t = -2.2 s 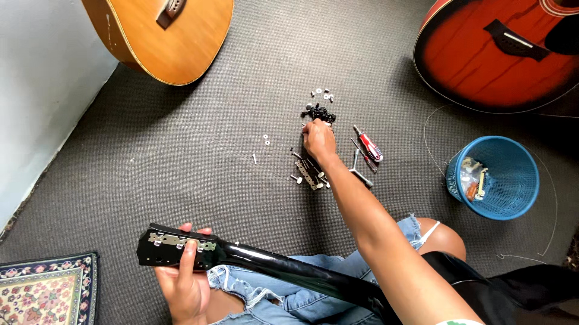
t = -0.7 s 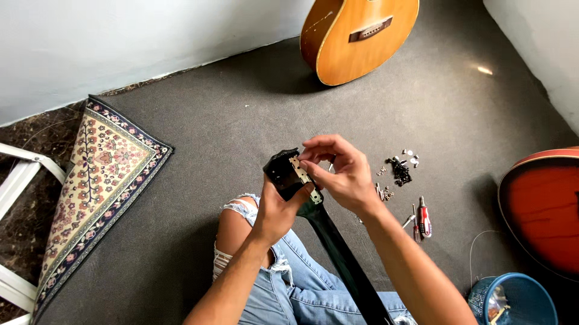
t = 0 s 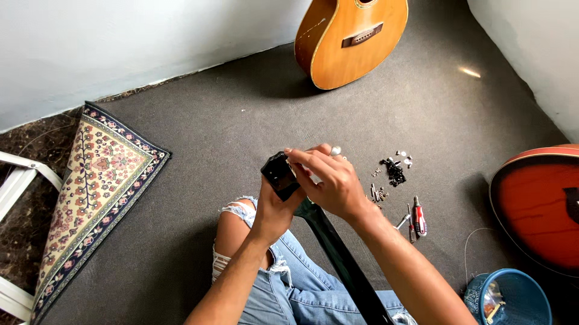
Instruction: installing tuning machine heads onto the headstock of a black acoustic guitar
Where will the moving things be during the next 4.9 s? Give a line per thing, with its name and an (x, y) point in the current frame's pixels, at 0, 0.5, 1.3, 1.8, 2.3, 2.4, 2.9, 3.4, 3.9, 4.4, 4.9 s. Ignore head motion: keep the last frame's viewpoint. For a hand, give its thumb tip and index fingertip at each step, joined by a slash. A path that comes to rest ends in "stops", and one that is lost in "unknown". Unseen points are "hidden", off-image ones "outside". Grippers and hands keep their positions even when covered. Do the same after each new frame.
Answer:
black acoustic guitar: (344, 262) (346, 262) (348, 266) (349, 267) (360, 282) (368, 291) outside (392, 311) (354, 266) (341, 266) (339, 267)
red and white flag-pattern screwdriver: (420, 217) (420, 217) (420, 217) (420, 217) (420, 217) (420, 216) (419, 214) (419, 211) (411, 160) (348, 168) (315, 173)
left hand: (313, 184)/(298, 164) (311, 184)/(298, 166) (309, 184)/(298, 159) (304, 182)/(293, 161) (308, 191)/(295, 168) (303, 188)/(294, 170) (297, 186)/(286, 163) (297, 184)/(293, 173) (306, 184)/(292, 164) (308, 188)/(294, 163) (307, 188)/(290, 160)
right hand: (296, 164)/(288, 156) (295, 162)/(287, 155) (296, 163)/(287, 152) (297, 162)/(287, 149) (337, 162)/(333, 131) (372, 159)/(374, 131) (423, 208)/(426, 203) (419, 219)/(421, 220) (411, 173)/(414, 156) (351, 181)/(372, 150) (317, 189)/(325, 160)

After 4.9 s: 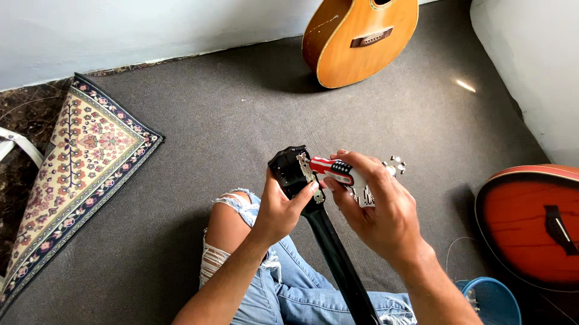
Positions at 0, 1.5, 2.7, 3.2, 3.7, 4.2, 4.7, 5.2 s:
red and white flag-pattern screwdriver: (333, 170) (319, 162) (308, 163) (309, 158) (313, 159) hidden hidden hidden
left hand: (314, 185)/(298, 155) (313, 183)/(299, 155) (313, 180)/(297, 156) (311, 180)/(296, 154) (316, 177)/(301, 150) (322, 175)/(300, 154) stops
right hand: (331, 187)/(343, 157) (318, 179)/(316, 145) (301, 171)/(322, 166) (313, 167)/(321, 161) (303, 159)/(328, 160) (318, 155)/(329, 155) (317, 162)/(330, 161) (318, 158)/(330, 155)

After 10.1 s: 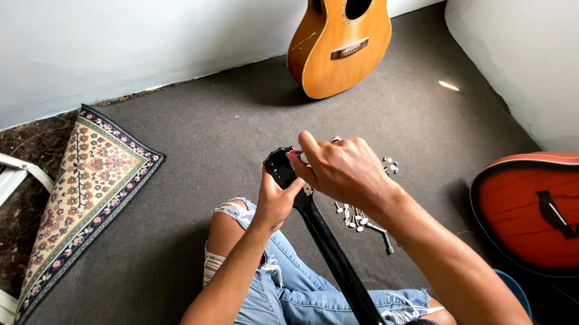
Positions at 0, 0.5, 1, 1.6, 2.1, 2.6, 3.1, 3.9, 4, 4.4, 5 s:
black acoustic guitar: (338, 262) (341, 263) (347, 266) (358, 277) (357, 276) (360, 276) (360, 276) (375, 291) (374, 293) (370, 292) (356, 268)
red and white flag-pattern screwdriver: (299, 155) (303, 152) (380, 189) (371, 190) (373, 196) (337, 195) (336, 194) (410, 171) (415, 182) (386, 196) (377, 186)
metal tuning machine plate: hidden hidden (300, 171) (300, 172) (299, 171) (299, 170) (299, 170) (295, 169) (293, 170) (284, 173) (284, 168)
left hand: (310, 177)/(290, 157) (311, 174)/(288, 156) (304, 178)/(292, 157) (305, 179)/(292, 158) (304, 177)/(291, 157) (306, 176)/(293, 156) (308, 178)/(292, 157) (304, 180)/(296, 157) (302, 181)/(292, 155) (290, 179)/(280, 157) (291, 174)/(284, 162)
right hand: (293, 163)/(312, 155) (295, 161)/(311, 152) (367, 194)/(376, 180) (369, 191)/(374, 180) (361, 194)/(358, 188) (316, 195)/(318, 185) (316, 193)/(319, 184) (393, 170)/(396, 166) (402, 181)/(404, 180) (378, 196)/(379, 199) (364, 180)/(367, 181)

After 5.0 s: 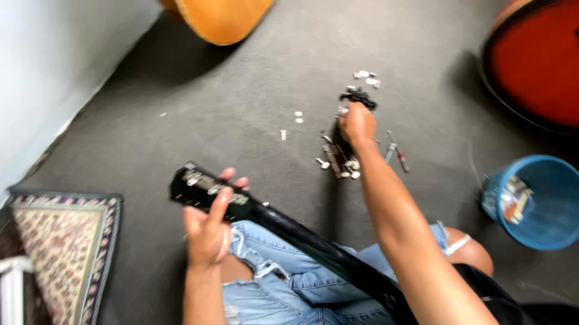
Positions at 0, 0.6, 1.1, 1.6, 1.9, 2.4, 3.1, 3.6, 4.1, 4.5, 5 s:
black acoustic guitar: (344, 265) (328, 273) (317, 294) (314, 298) (315, 300) (316, 297) (318, 300) (323, 296) (322, 287) (314, 298) (316, 295)
red and white flag-pattern screwdriver: (353, 128) (324, 131) (274, 209) (270, 220) (271, 221) (269, 228) (270, 234) (271, 235) (306, 234) (297, 250) (285, 246)
metal tuning machine plate: (214, 187) (222, 184) (215, 200) (213, 200) (212, 201) (214, 200) (215, 200) (219, 196) (223, 190) (218, 195) (219, 193)
left hand: (225, 190)/(212, 178) (234, 189)/(210, 167) (229, 206)/(200, 184) (227, 206)/(199, 186) (228, 206)/(199, 187) (229, 204)/(201, 187) (228, 206)/(201, 187) (231, 202)/(205, 184) (234, 194)/(209, 179) (229, 203)/(202, 183) (231, 200)/(204, 182)
right hand: (343, 117)/(346, 116) (314, 141)/(312, 132) (247, 218)/(250, 215) (243, 224)/(245, 222) (245, 221)/(244, 219) (249, 220)/(244, 220) (253, 226)/(247, 225) (254, 226)/(244, 223) (291, 229)/(293, 221) (296, 258)/(299, 241) (281, 251)/(284, 240)

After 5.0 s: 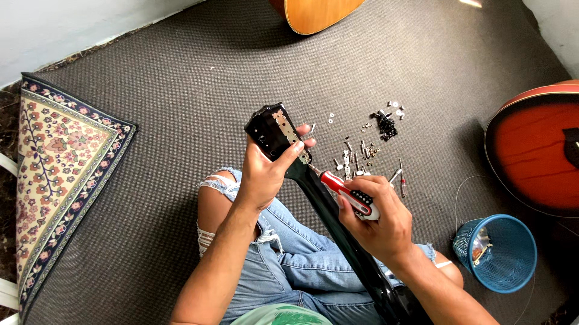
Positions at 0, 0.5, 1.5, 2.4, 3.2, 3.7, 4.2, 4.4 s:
red and white flag-pattern screwdriver: (346, 192) (345, 193) (325, 184) (325, 183) (330, 183) (335, 184) (343, 188) (342, 190)
right hand: (340, 196)/(347, 186) (338, 195)/(346, 186) (320, 195)/(337, 182) (320, 197)/(329, 182) (329, 197)/(336, 182) (330, 195)/(352, 191) (335, 203)/(358, 193) (338, 204)/(352, 190)

